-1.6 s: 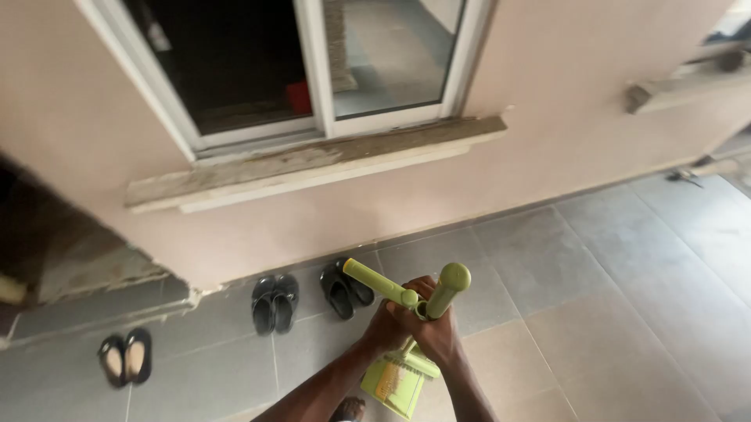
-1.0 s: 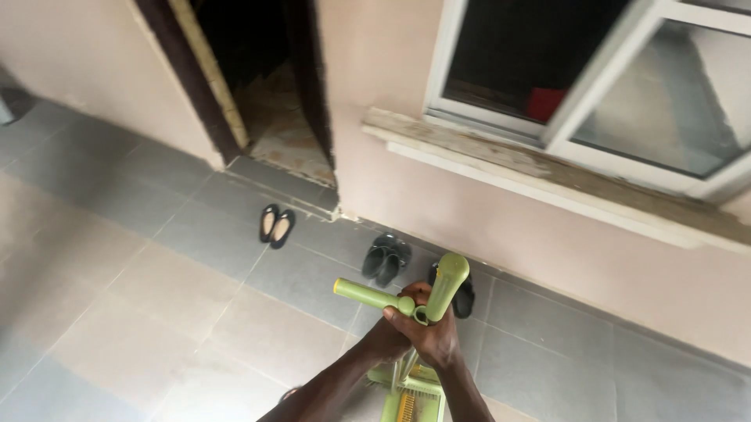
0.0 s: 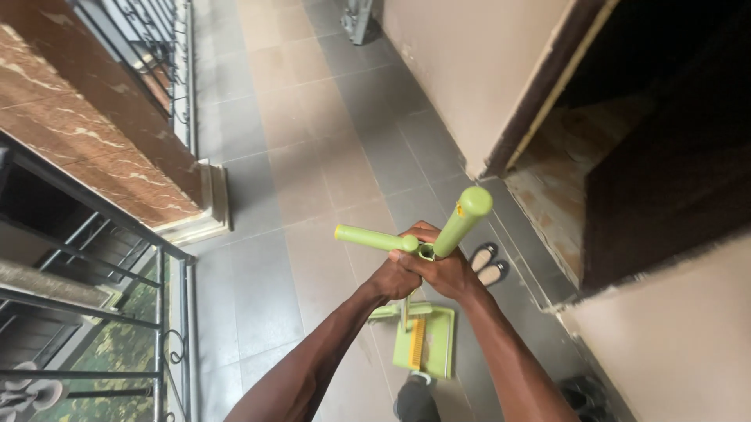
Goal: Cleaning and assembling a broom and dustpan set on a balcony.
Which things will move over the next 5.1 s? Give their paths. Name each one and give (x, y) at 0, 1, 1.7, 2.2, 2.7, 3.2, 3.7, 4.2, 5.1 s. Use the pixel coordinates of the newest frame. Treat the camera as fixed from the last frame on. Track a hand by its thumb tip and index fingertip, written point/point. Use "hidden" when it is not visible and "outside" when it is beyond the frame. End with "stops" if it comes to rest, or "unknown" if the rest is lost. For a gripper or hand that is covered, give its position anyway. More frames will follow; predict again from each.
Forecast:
green long-handled dustpan: (425, 342) (326, 243) (256, 190) (253, 115) (241, 65) (225, 24) outside outside outside
green broom with metal pole: (459, 225) (298, 81) (194, 18) outside outside outside outside outside outside
left hand: (413, 272)/(429, 259) (298, 179)/(307, 166) (230, 120)/(233, 121) (230, 54)/(231, 50) (221, 5)/(223, 0) outside outside outside outside
right hand: (394, 257)/(399, 253) (256, 143)/(264, 144) (156, 70)/(172, 78) (170, 5)/(180, 12) outside outside outside outside outside

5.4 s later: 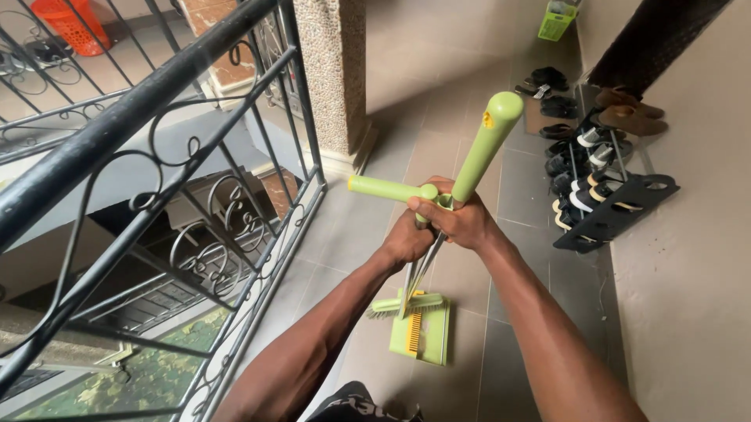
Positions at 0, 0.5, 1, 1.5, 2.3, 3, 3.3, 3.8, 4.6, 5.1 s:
green long-handled dustpan: (420, 332) (418, 273) (417, 199) (433, 140) (459, 87) (451, 45) (453, 26) (465, 2) outside outside
green broom with metal pole: (483, 150) (475, 99) (479, 42) outside outside outside outside outside outside outside
left hand: (442, 230)/(445, 223) (442, 182)/(445, 180) (446, 126)/(446, 131) (452, 77)/(453, 79) (471, 38)/(472, 33) (470, 2)/(467, 3) outside outside outside outside
right hand: (414, 203)/(419, 210) (413, 148)/(421, 159) (422, 84)/(428, 96) (435, 34)/(440, 46) outside/(462, 9) outside outside outside outside outside

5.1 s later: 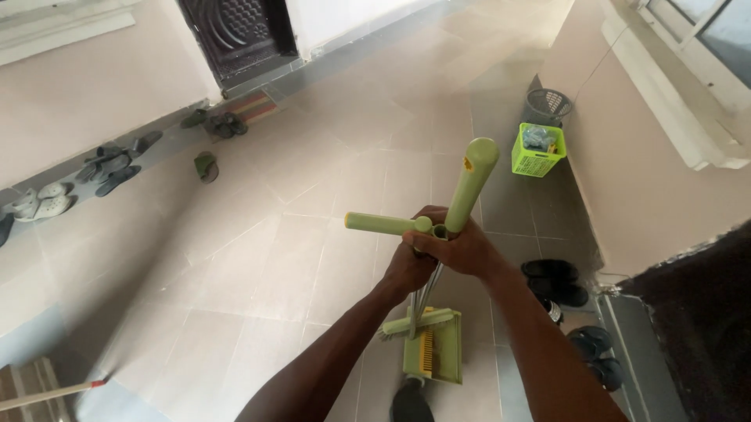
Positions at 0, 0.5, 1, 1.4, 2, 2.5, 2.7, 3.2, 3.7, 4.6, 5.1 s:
green long-handled dustpan: (433, 349) (435, 246) (465, 169) (468, 151) (470, 101) (490, 76) (492, 74) (493, 71) (485, 66) (488, 95) (498, 85)
green broom with metal pole: (471, 186) (469, 93) (495, 52) (510, 15) outside outside outside outside outside (555, 22) (596, 35)
left hand: (440, 246)/(443, 244) (444, 158)/(446, 155) (470, 105)/(477, 92) (481, 85)/(485, 81) (494, 44)/(498, 43) (509, 25)/(512, 24) (514, 24)/(516, 24) (524, 23)/(526, 23) (516, 36)/(519, 35) (512, 68)/(507, 76) (575, 34)/(584, 34)
right hand: (408, 239)/(411, 235) (418, 138)/(420, 140) (450, 88)/(451, 90) (463, 51)/(466, 57) (476, 15)/(480, 21) outside outside outside (505, 2)/(509, 1) (524, 29)/(528, 29) (568, 43)/(570, 41)

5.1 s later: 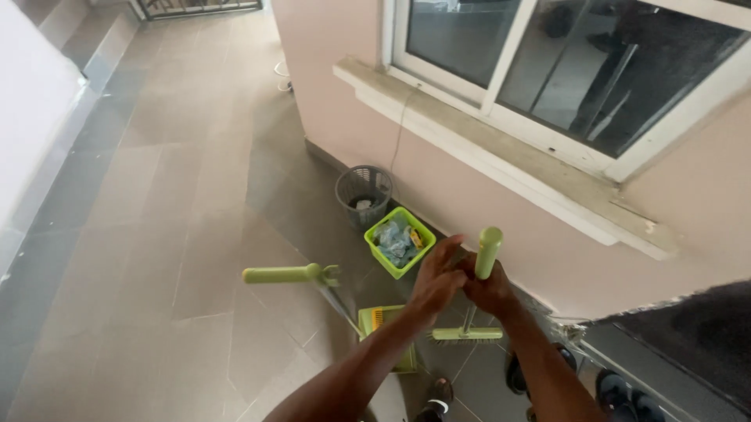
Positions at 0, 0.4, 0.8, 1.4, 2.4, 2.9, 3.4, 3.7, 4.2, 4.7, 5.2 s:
green long-handled dustpan: (383, 328) (383, 328) (383, 328) (383, 328) (366, 346) (358, 324) (374, 252) (394, 217) (414, 229) (412, 221) (410, 213)
green broom with metal pole: (487, 253) (550, 235) (535, 224) (406, 254) (369, 269) (432, 242) (451, 235) (463, 227) (508, 176) (520, 119) (512, 129)
left hand: (462, 267)/(453, 238) (564, 250)/(566, 241) (551, 235)/(550, 229) (399, 293)/(383, 270) (346, 287)/(350, 295) (350, 210)/(349, 235) (360, 152)/(361, 177) (379, 131)/(376, 156) (426, 165)/(430, 168) (443, 170)/(440, 178) (448, 161)/(444, 169)
right hand: (457, 274)/(455, 269) (497, 272)/(508, 250) (490, 252)/(480, 245) (385, 297)/(375, 283) (354, 297)/(338, 287) (405, 271)/(393, 271) (424, 261)/(412, 260) (433, 256)/(422, 253) (457, 195)/(465, 206) (466, 153)/(466, 151) (466, 161)/(468, 153)

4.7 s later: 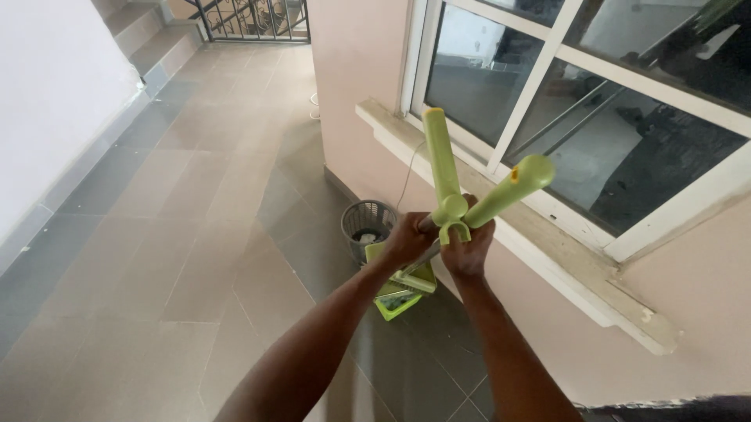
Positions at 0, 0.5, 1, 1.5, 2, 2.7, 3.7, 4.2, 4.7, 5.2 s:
green long-handled dustpan: (399, 272) (399, 265) (403, 267) (402, 269) (381, 258) (412, 259) (412, 260) (422, 270) (427, 276) (425, 290)
green broom with metal pole: (507, 192) (505, 196) (517, 207) (507, 202) (494, 210) (517, 210) (489, 256) (488, 315) (476, 341) outside
left hand: (435, 226)/(431, 233) (440, 219)/(436, 226) (430, 233)/(425, 239) (407, 201)/(396, 218) (410, 202)/(407, 205) (414, 200)/(403, 215) (399, 248)/(400, 239) (418, 232)/(413, 237) (424, 244)/(420, 249) (408, 262)/(403, 272)
right hand: (453, 217)/(453, 216) (458, 221)/(461, 213) (455, 243)/(450, 246) (456, 227)/(452, 241) (450, 215)/(452, 245) (456, 220)/(464, 250) (464, 267)/(452, 270) (448, 302)/(456, 303) (440, 317)/(434, 319) (432, 367)/(437, 375)

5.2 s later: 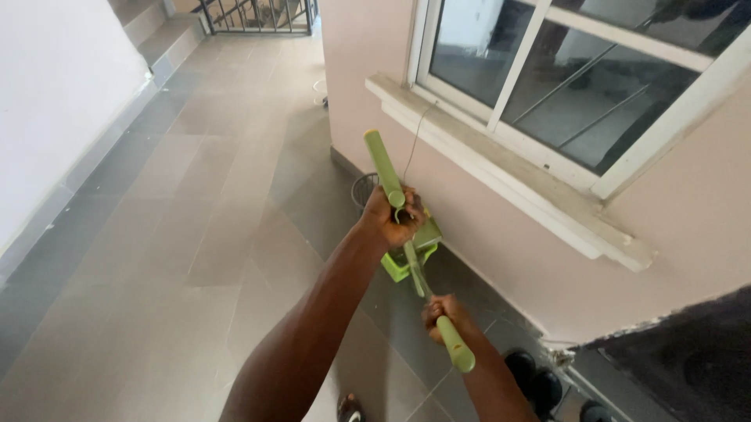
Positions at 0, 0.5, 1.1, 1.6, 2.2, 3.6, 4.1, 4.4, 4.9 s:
green long-handled dustpan: (424, 230) (420, 232) (412, 205) (399, 209) (414, 214) (416, 206) (411, 206) (416, 209) (408, 211)
green broom with metal pole: (454, 343) (413, 359) (376, 364) (372, 371) (360, 369) (389, 368) (432, 353) (426, 348) (441, 332)
left hand: (409, 185)/(404, 192) (393, 201)/(388, 210) (389, 197)/(377, 209) (390, 208)/(377, 217) (396, 213)/(384, 222) (397, 212)/(381, 221) (391, 211)/(375, 220) (392, 214)/(373, 222) (378, 211)/(364, 219)
right hand: (430, 298)/(434, 303) (419, 304)/(419, 313) (399, 306)/(395, 310) (397, 309)/(392, 314) (385, 304)/(380, 310) (394, 303)/(390, 308) (407, 294)/(414, 299) (407, 284)/(414, 290) (412, 277)/(412, 282)

